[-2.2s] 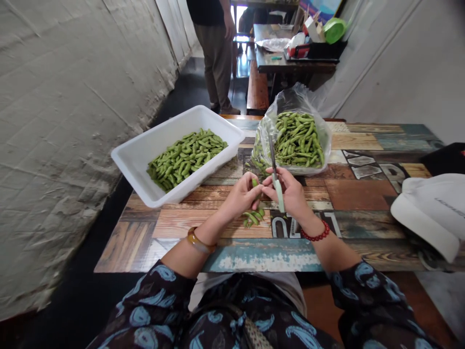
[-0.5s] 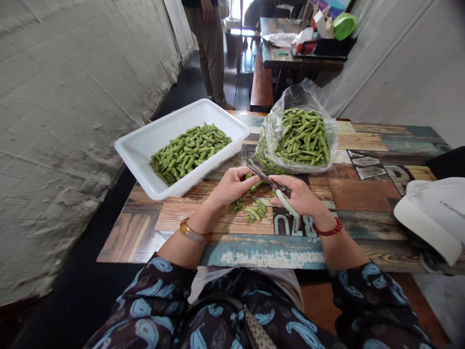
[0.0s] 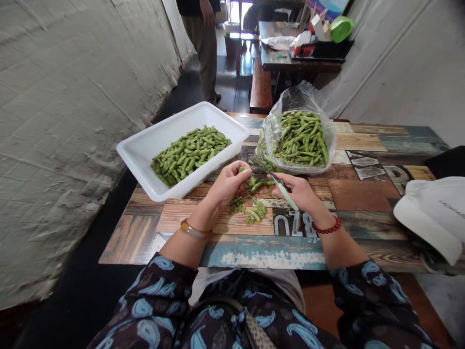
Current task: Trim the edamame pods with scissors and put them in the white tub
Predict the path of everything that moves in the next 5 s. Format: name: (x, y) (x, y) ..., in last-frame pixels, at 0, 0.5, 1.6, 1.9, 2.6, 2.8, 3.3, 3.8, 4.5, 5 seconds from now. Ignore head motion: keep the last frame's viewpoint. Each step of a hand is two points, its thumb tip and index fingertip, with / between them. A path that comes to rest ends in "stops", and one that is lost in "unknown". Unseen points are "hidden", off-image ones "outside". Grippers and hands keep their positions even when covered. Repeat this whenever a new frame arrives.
few green edamame pods: (243, 170) (241, 171) (242, 170) (243, 170) (251, 176) (253, 178) (246, 167) (244, 177) (246, 170) (240, 174)
left hand: (255, 172)/(250, 175) (250, 165)/(243, 170) (253, 167)/(246, 170) (252, 167)/(246, 171) (259, 191)/(256, 190) (258, 182)/(254, 185) (254, 169)/(255, 172) (260, 177)/(259, 182) (252, 170)/(246, 170) (256, 172)/(246, 172)
right hand: (271, 193)/(268, 177) (267, 194)/(267, 176) (267, 195)/(268, 175) (266, 194)/(267, 175) (272, 185)/(272, 171) (274, 183)/(275, 168) (269, 191)/(269, 174) (267, 196)/(267, 177) (273, 187)/(273, 171) (267, 194)/(267, 175)

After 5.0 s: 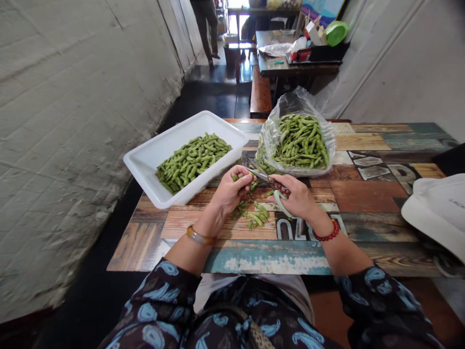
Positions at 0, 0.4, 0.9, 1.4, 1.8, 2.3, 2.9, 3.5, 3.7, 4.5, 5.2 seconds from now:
few green edamame pods: (240, 178) (244, 179) (246, 181) (253, 184) (242, 177) stops
left hand: (256, 176)/(247, 176) (258, 179)/(249, 180) (252, 177)/(250, 173) (257, 187)/(255, 187) (255, 181)/(251, 182) (259, 179)/(251, 180) (259, 179)/(250, 179) (253, 177)/(246, 174) (257, 178)/(252, 176) stops
right hand: (268, 197)/(268, 179) (267, 197)/(268, 179) (270, 193)/(270, 176) (273, 188)/(274, 173) (274, 188)/(275, 173) (267, 199)/(267, 181) stops

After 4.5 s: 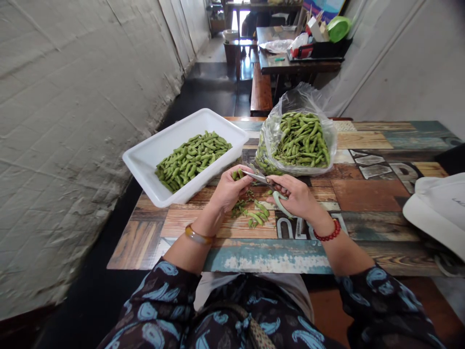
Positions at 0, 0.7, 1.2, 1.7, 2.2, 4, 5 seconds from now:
scissors with pale green handles: (270, 184) (271, 184) (279, 177) (292, 171) (299, 167) (335, 148) hidden
few green edamame pods: (238, 175) (239, 175) (210, 152) hidden hidden hidden hidden
handful of green edamame pods: hidden hidden hidden hidden hidden (295, 156) (267, 196)
left hand: (257, 177)/(252, 176) (255, 177)/(251, 177) (227, 150)/(224, 159) (228, 179)/(227, 171) (267, 214)/(273, 205) (287, 164)/(293, 156) (249, 174)/(244, 171)
right hand: (268, 199)/(266, 179) (269, 197)/(267, 179) (275, 189)/(275, 171) (288, 186)/(289, 164) (294, 181)/(296, 159) (318, 163)/(330, 141) unknown

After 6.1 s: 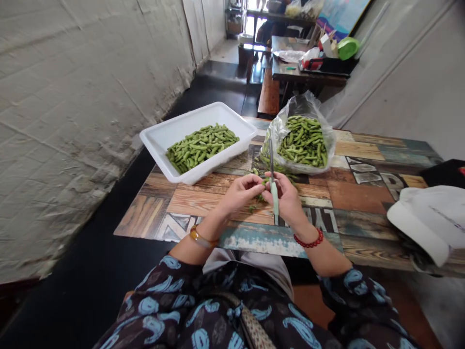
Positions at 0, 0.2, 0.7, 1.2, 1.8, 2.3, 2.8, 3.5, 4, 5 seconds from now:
scissors with pale green handles: (272, 180) (280, 198) (273, 226) (269, 199) (265, 183) (267, 186) (274, 181) (268, 182) (268, 182) (285, 174)
green edamame pod: (263, 183) (252, 203) (252, 200) (252, 178) (252, 169) (253, 170) (252, 167) (248, 167) (248, 169) hidden
left hand: (267, 185)/(263, 187) (256, 198)/(252, 200) (252, 206)/(248, 205) (261, 173)/(251, 177) (258, 166)/(250, 170) (259, 167)/(251, 171) (253, 163)/(249, 164) (256, 166)/(253, 165) (258, 168)/(253, 169) (269, 178)/(267, 180)
right hand: (261, 192)/(267, 174) (271, 210)/(271, 193) (275, 235)/(264, 228) (265, 206)/(259, 198) (266, 190)/(256, 189) (263, 193)/(258, 189) (271, 188)/(264, 181) (264, 197)/(267, 177) (266, 196)/(266, 177) (277, 180)/(280, 167)

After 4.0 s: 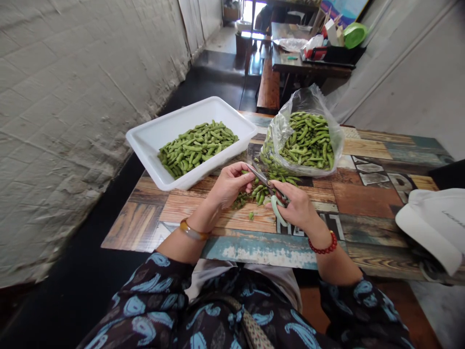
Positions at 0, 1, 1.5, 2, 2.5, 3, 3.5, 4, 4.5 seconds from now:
scissors with pale green handles: (270, 188) (288, 180) (281, 182) (273, 185) stops
left hand: (258, 175)/(253, 175) (270, 185)/(268, 186) (260, 178)/(252, 178) (262, 175)/(258, 180) (263, 179)/(261, 181) (264, 179)/(260, 184) (254, 170)/(247, 170) (262, 176)/(253, 176) (262, 176)/(255, 176)
right hand: (267, 204)/(267, 183) (280, 187)/(283, 171) (275, 192)/(276, 174) (269, 201)/(270, 180) stops

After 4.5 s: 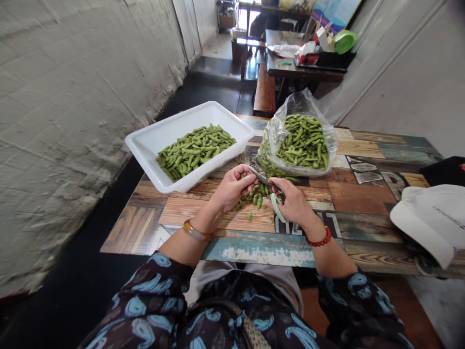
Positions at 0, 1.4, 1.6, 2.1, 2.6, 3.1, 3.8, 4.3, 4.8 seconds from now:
left hand: (259, 177)/(253, 177) (254, 194)/(255, 193) (255, 186)/(251, 185) (258, 176)/(255, 176) (260, 180)/(259, 180) (256, 176)/(252, 176) (253, 171)/(246, 171) (251, 171)/(247, 170) (258, 178)/(253, 181)
right hand: (265, 200)/(267, 182) (269, 192)/(271, 177) (271, 191)/(272, 177) (266, 200)/(267, 180) (266, 200)/(266, 181) (266, 199)/(266, 182) (266, 198)/(267, 181) (266, 198)/(267, 181) (270, 191)/(273, 175)

